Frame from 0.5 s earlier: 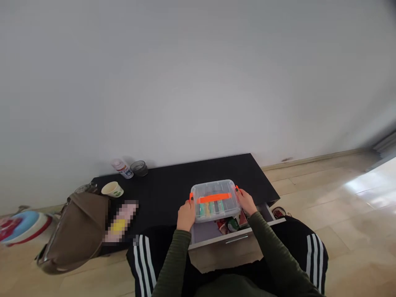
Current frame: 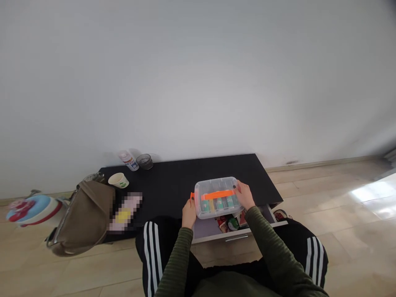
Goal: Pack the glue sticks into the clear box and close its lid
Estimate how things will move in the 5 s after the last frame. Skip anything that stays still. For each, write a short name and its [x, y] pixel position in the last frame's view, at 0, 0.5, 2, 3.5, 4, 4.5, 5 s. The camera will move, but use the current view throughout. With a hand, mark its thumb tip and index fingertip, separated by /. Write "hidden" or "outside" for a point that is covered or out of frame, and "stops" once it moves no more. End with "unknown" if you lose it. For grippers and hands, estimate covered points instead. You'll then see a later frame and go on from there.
clear plastic box with orange latches: [217, 200] [213, 196] [203, 183] stops
clear lid with orange handle: [218, 195] [229, 183] [254, 177] stops
left hand: [192, 199]/[197, 205] [189, 198]/[193, 204] [200, 203]/[196, 195] [220, 197]/[218, 197] [229, 194]/[226, 190] [188, 221]/[191, 215] [164, 230]/[168, 225]
right hand: [236, 188]/[234, 181] [252, 181]/[259, 171] unknown

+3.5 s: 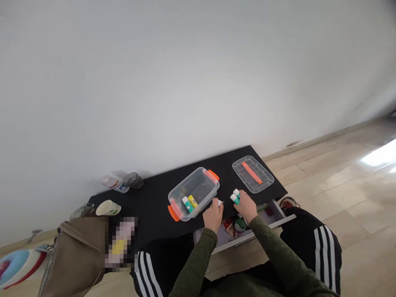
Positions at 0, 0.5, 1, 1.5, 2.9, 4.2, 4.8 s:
yellow glue stick: [193, 201] [193, 201] [193, 201] hidden [245, 179] [238, 183] [238, 183]
left hand: [218, 205]/[217, 206] [228, 198]/[225, 194] [185, 244]/[188, 236] [160, 261]/[164, 253] [229, 208]/[226, 205] [195, 222]/[205, 248] [217, 205]/[220, 210]
right hand: [239, 208]/[238, 200] [236, 196]/[239, 190] [206, 196]/[205, 192] [191, 214]/[192, 207] [242, 186]/[245, 179] [253, 210]/[249, 236] [237, 197]/[239, 207]

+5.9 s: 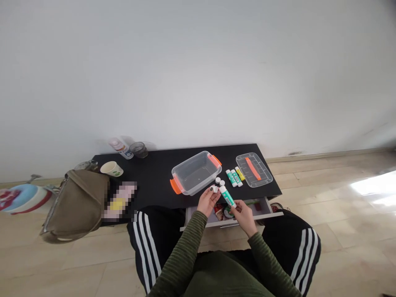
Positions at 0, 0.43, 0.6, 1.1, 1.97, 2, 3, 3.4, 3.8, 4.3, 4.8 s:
green and white glue stick: [228, 197] [226, 201] [226, 201] [227, 200] [234, 179] stops
yellow glue stick: [240, 173] [240, 173] [240, 173] [240, 173] [240, 173] [240, 173] [226, 191] [224, 192] [224, 192] [223, 193] [240, 177]
yellow glue cap: [223, 188] [223, 188] [223, 188] [223, 188] [223, 188] [223, 188] [215, 186] [215, 186] [215, 187] [218, 187] [238, 173]
white glue cap: [215, 189] [216, 192] [216, 192] [220, 191] [230, 172] stops
left hand: [214, 189]/[215, 187] [217, 193]/[216, 189] [217, 194]/[218, 190] [221, 191]/[221, 187] [222, 193]/[225, 188] [222, 193]/[225, 188] [216, 186]/[216, 183] [216, 187]/[217, 183] [217, 188]/[218, 183] [221, 190]/[221, 186] [221, 188]/[222, 182]
right hand: [231, 206]/[231, 205] [233, 210]/[231, 204] [232, 210]/[230, 204] [230, 207]/[230, 206] [239, 183]/[240, 182] [239, 182]/[240, 181] [228, 197]/[226, 192] [228, 197]/[226, 191] [228, 196]/[226, 190] [227, 199]/[224, 197] [243, 181]/[243, 179]

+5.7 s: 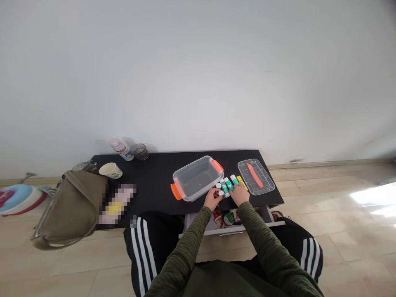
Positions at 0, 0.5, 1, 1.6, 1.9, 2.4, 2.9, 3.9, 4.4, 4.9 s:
green and white glue stick: [225, 189] [225, 189] [225, 189] [225, 189] [225, 189] [225, 189] [225, 189] [229, 197] [228, 209] [229, 213]
green and white glue stick: [230, 185] [233, 186] [228, 201] [227, 201] [225, 201] [232, 190] [231, 184] [234, 186] stops
white glue cap: [221, 193] [220, 193] [218, 192] [220, 193] [219, 194] [228, 184] [229, 179] stops
white glue cap: [218, 186] [218, 186] [218, 186] [218, 186] [218, 186] [219, 186] [217, 188] [216, 193] [218, 199] [220, 202]
left hand: [225, 196]/[222, 193] [222, 193]/[219, 192] [217, 190]/[217, 193] [221, 194]/[221, 193] [220, 194]/[221, 192] [221, 191]/[219, 184] [220, 193]/[221, 186] [217, 190]/[217, 194] [220, 197]/[219, 198] [224, 203]/[223, 203]
right hand: [231, 189]/[232, 189] [236, 191]/[237, 189] [230, 207]/[231, 203] [230, 207]/[229, 201] [228, 203]/[225, 205] [235, 195]/[235, 194] [234, 188]/[235, 186] [231, 203]/[232, 200] [232, 215]/[229, 207] [230, 218]/[227, 214]

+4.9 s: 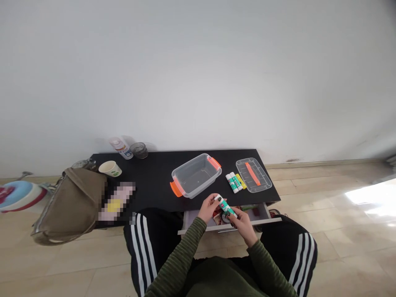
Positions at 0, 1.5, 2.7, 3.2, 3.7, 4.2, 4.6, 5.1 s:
clear plastic box with orange latches: [196, 175] [204, 187] stops
green and white glue stick: [227, 209] [200, 193] [194, 198] stops
green and white glue stick: [232, 183] [232, 183] [232, 183] [233, 181] [209, 175] [199, 193] stops
white glue cap: [228, 177] hidden [231, 176] [230, 175] [205, 169] [195, 190] stops
white glue cap: [218, 199] [195, 192] [191, 194] stops
left hand: [221, 199]/[221, 199] [209, 206]/[206, 209] stops
right hand: [227, 214]/[224, 210] [203, 195]/[205, 194] [237, 179]/[236, 177] [231, 185]/[233, 185] [211, 181]/[213, 179] [205, 197]/[205, 194] [221, 170]/[219, 168] [233, 188]/[234, 187]

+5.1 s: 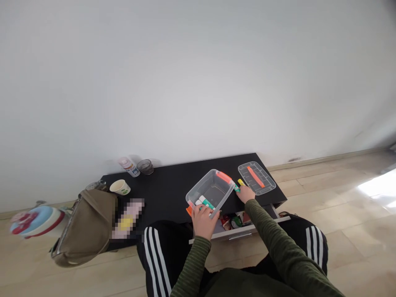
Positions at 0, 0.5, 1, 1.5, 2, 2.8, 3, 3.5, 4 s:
green and white glue stick: [237, 189] [230, 168] [209, 197] [207, 197] [214, 191] stops
yellow glue stick: [242, 183] [242, 183] [242, 183] [242, 183] [239, 182] [238, 170] [218, 175] [214, 194] [212, 197]
yellow glue cap: [240, 181] [240, 181] [240, 181] [240, 181] [238, 181] [237, 167] [216, 171] [212, 192] [208, 192]
white glue cap: hidden [229, 160] [205, 194] [203, 193] [208, 185] stops
right hand: [238, 192]/[239, 191] [231, 175]/[231, 173] [213, 200]/[213, 197] [211, 200]/[212, 198] [238, 180]/[241, 176] [238, 173]/[239, 169] [218, 177]/[218, 173] [215, 193]/[217, 191] [242, 180]/[239, 175]

